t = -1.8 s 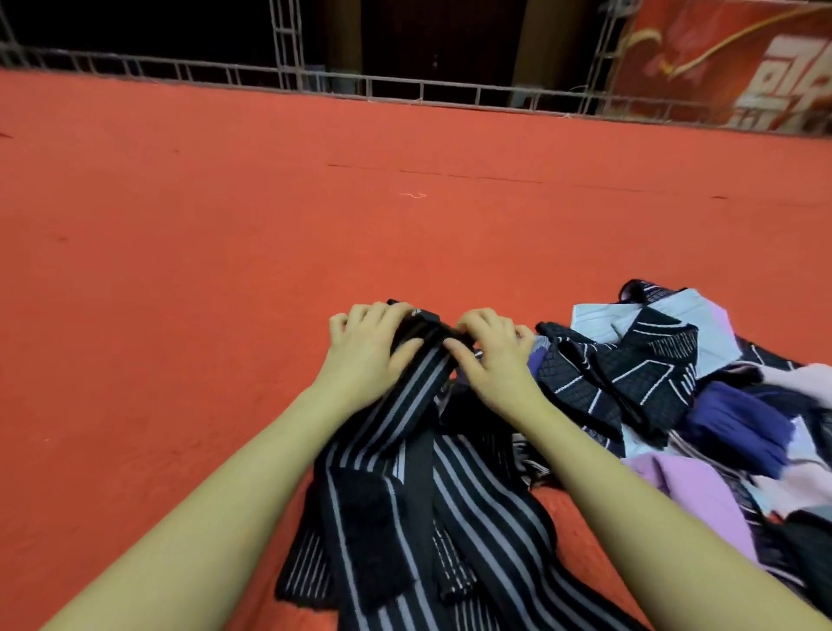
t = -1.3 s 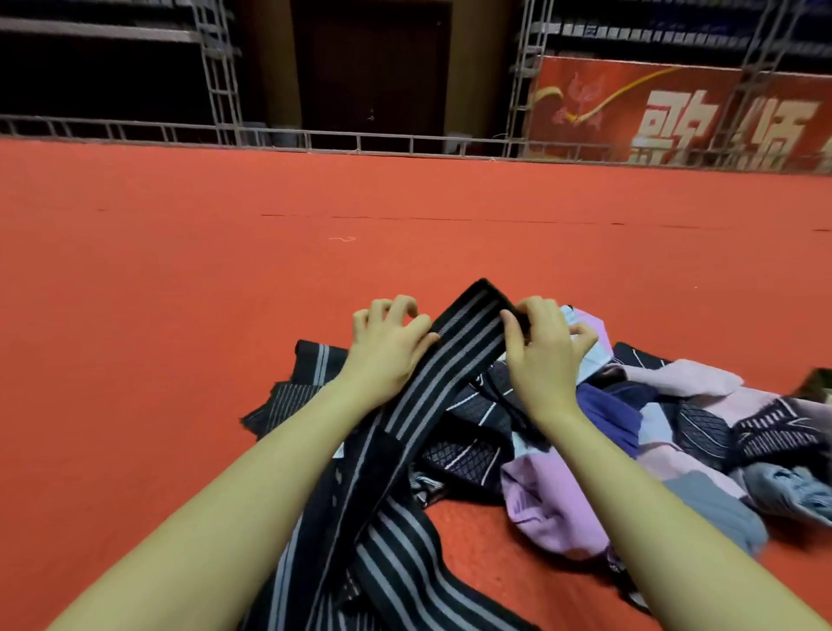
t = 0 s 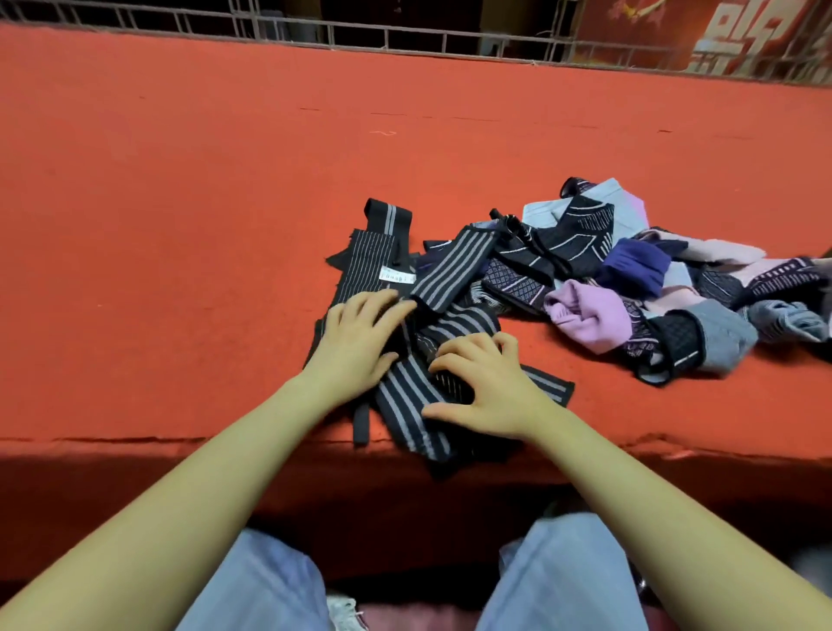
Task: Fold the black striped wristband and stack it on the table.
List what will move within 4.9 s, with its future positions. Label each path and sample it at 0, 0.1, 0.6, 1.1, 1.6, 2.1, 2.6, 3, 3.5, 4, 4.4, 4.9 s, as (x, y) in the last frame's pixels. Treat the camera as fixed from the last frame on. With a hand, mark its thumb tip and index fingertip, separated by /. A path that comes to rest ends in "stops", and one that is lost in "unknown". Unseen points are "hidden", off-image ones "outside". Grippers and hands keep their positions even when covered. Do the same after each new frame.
black wristband with wide gray stripes: (422, 325) (423, 338) (419, 371) (415, 390) (414, 372) (415, 383) (449, 353) (467, 282) (459, 268) (483, 220) (469, 215) (477, 222)
left hand: (391, 357)/(405, 309) (409, 373)/(423, 352) (421, 402)/(412, 396) (428, 412)/(414, 409) (441, 444)/(426, 425) (437, 450)/(430, 439) (432, 385)/(435, 376) (449, 274)/(448, 265) (440, 252)/(436, 260) (467, 188)/(469, 203) (442, 174)/(443, 198) (494, 145)/(494, 163)
right hand: (422, 405)/(434, 374) (423, 414)/(444, 384) (430, 407)/(445, 402) (439, 445)/(450, 429) (452, 462)/(459, 418) (448, 455)/(450, 452) (457, 395)/(452, 394) (468, 310)/(473, 306) (468, 288)/(466, 285) (495, 232)/(495, 221) (500, 243)/(494, 250) (494, 195)/(502, 192)

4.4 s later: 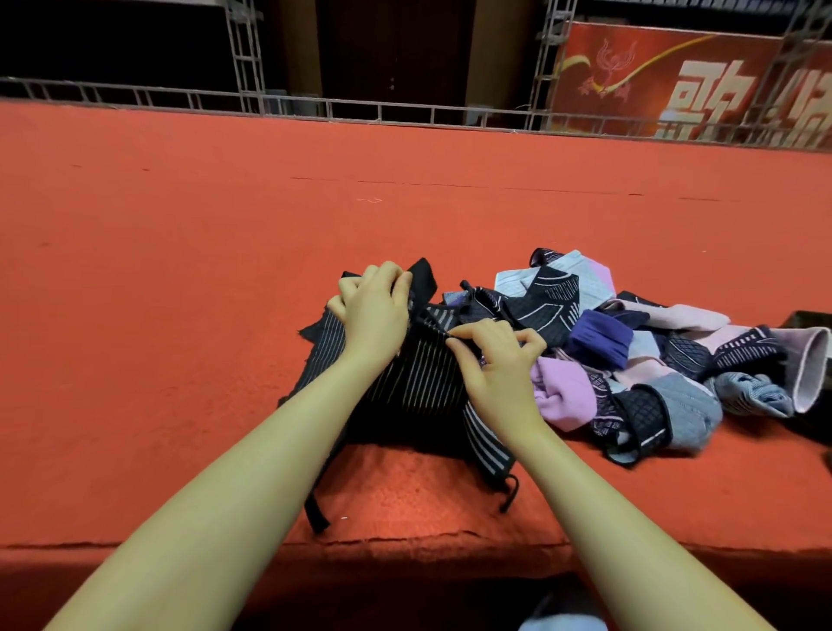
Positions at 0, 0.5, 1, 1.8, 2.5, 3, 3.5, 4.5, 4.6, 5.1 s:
black wristband with wide gray stripes: (422, 306) (429, 314) (528, 292) (473, 343) (426, 349) (422, 349) (465, 323) (412, 319) (411, 320) (443, 318)
left hand: (397, 267)/(400, 289) (443, 244)/(445, 258) (494, 308)/(490, 308) (427, 314)/(407, 290) (387, 335)/(382, 329) (367, 330)/(378, 311) (422, 229)/(411, 233) (398, 294)/(401, 254) (399, 291)/(404, 265) (391, 274)/(392, 280)
right hand: (451, 336)/(447, 340) (441, 292)/(453, 285) (589, 261)/(577, 269) (541, 292)/(532, 286) (478, 312)/(470, 312) (484, 324)/(486, 331) (575, 203)/(570, 190) (421, 281)/(425, 282) (423, 280)/(428, 282) (485, 304)/(483, 297)

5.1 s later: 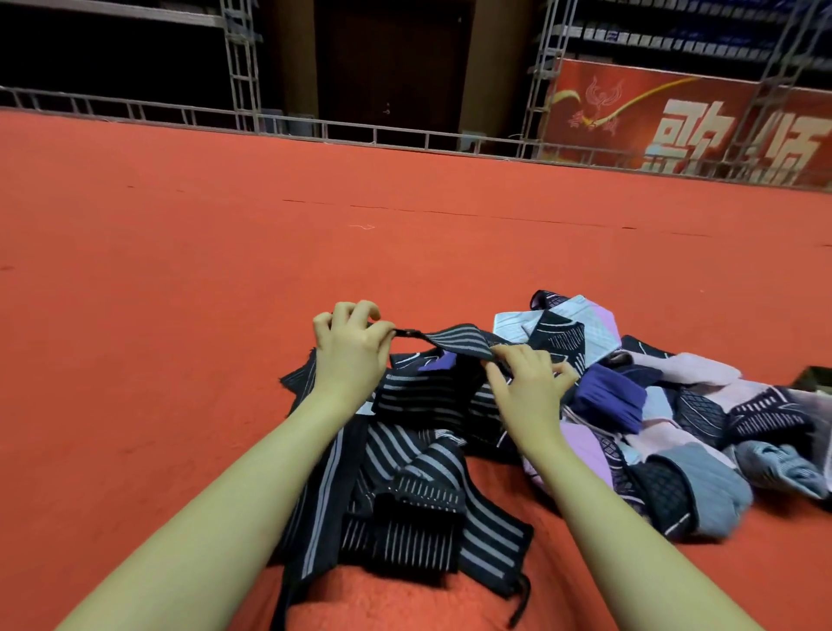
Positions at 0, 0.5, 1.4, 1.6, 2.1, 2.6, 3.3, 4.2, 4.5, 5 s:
black wristband with wide gray stripes: (442, 377) (481, 378) (448, 381) (481, 392) (510, 419) (510, 420) (437, 397) (453, 409) (444, 360) (414, 297)
left hand: (385, 328)/(385, 333) (421, 355)/(426, 352) (396, 360)/(414, 356) (412, 366)/(425, 368) (453, 424)/(468, 425) (476, 426)/(473, 408) (417, 394)/(422, 384) (436, 406)/(434, 370) (414, 365)/(414, 331) (401, 287)/(403, 259)
right hand: (489, 363)/(487, 353) (547, 353)/(537, 341) (506, 376)/(499, 371) (558, 382)/(539, 361) (573, 424)/(556, 426) (552, 421)/(581, 414) (450, 406)/(448, 391) (465, 413)/(485, 404) (454, 368)/(480, 346) (422, 302)/(437, 283)

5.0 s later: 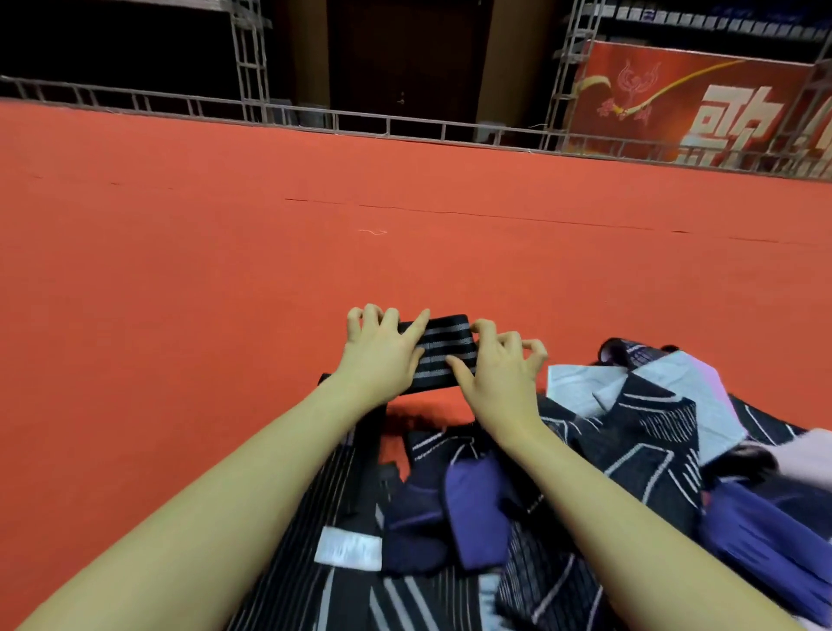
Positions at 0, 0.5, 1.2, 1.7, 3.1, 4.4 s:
black wristband with wide gray stripes: (439, 351) (430, 369) (424, 362) (428, 367) stops
black wristband with thin pinstripes: (302, 540) (302, 540) (302, 540) outside (457, 574) (426, 560)
left hand: (422, 339)/(425, 297) (415, 356)/(415, 340) (401, 357)/(407, 334) (321, 515)/(286, 456) (459, 579)/(454, 557) (377, 516)/(363, 517)
right hand: (452, 360)/(474, 333) (445, 377)/(455, 351) (431, 376)/(429, 358) (344, 562)/(370, 511) (484, 534)/(487, 480) (507, 547)/(466, 523)

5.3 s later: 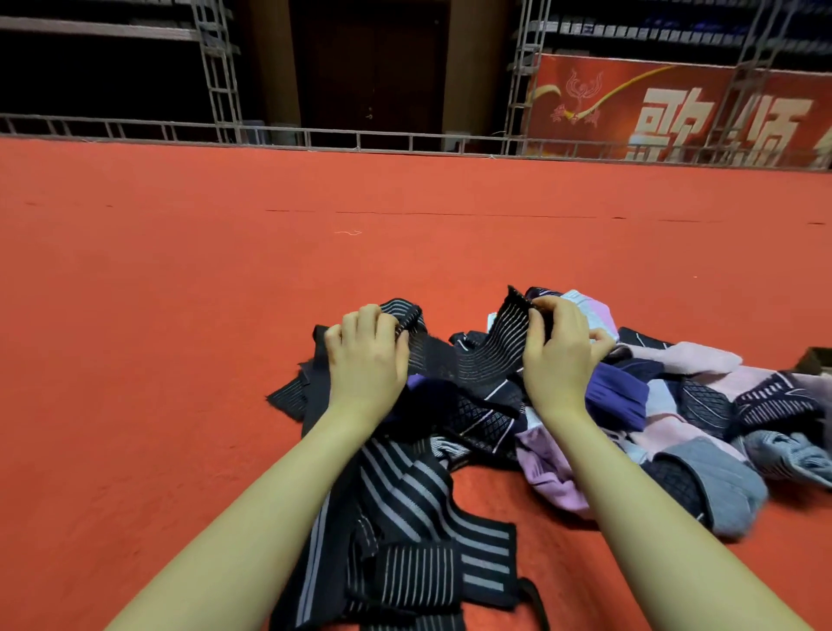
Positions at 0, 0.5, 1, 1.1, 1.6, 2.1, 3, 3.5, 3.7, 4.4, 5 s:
black wristband with thin pinstripes: (462, 362) (483, 377) (383, 406) (379, 407) (382, 397) (375, 407) (395, 406) (314, 426) (315, 423) (367, 408) (391, 416)
left hand: (402, 337)/(387, 334) (453, 381)/(456, 359) (366, 398)/(356, 378) (374, 410)/(363, 378) (371, 417)/(357, 365) (334, 415)/(345, 409) (366, 433)/(375, 413) (301, 430)/(313, 419) (287, 421)/(299, 408) (308, 421)/(313, 397) (357, 429)/(357, 400)
right hand: (537, 313)/(533, 307) (544, 316)/(541, 308) (397, 355)/(397, 358) (388, 368)/(392, 374) (401, 400)/(410, 401) (393, 406)/(410, 411) (430, 334)/(426, 336) (311, 416)/(330, 416) (316, 420)/(323, 413) (429, 411)/(401, 392) (412, 419)/(441, 402)

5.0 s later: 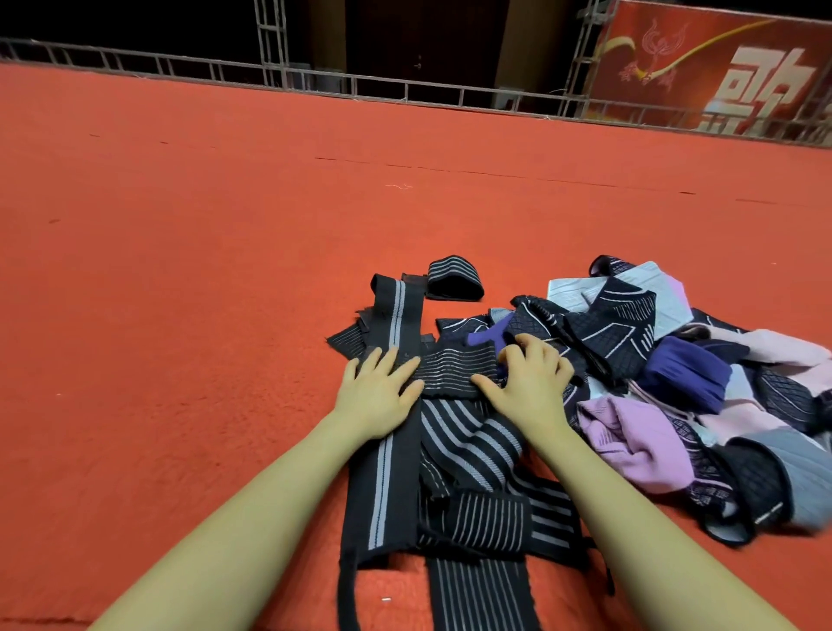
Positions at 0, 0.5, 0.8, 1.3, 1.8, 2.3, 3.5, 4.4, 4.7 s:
black wristband with thin pinstripes: (452, 370) (487, 349) (478, 358) (488, 348) (426, 358) (461, 357) (439, 358) (439, 355) (464, 360)
left hand: (420, 378)/(418, 350) (459, 381)/(467, 357) (452, 383)/(461, 358) (476, 366)/(484, 347) (419, 363)/(424, 360) (455, 356)/(422, 355) (431, 371)/(435, 362) (423, 355)/(429, 351) (443, 358)/(433, 332)
right hand: (474, 375)/(504, 362) (542, 323)/(548, 322) (528, 345)/(533, 345) (498, 323)/(500, 327) (429, 359)/(446, 366) (474, 359)/(495, 352) (456, 357)/(460, 361) (453, 354)/(451, 352) (475, 374)/(499, 363)

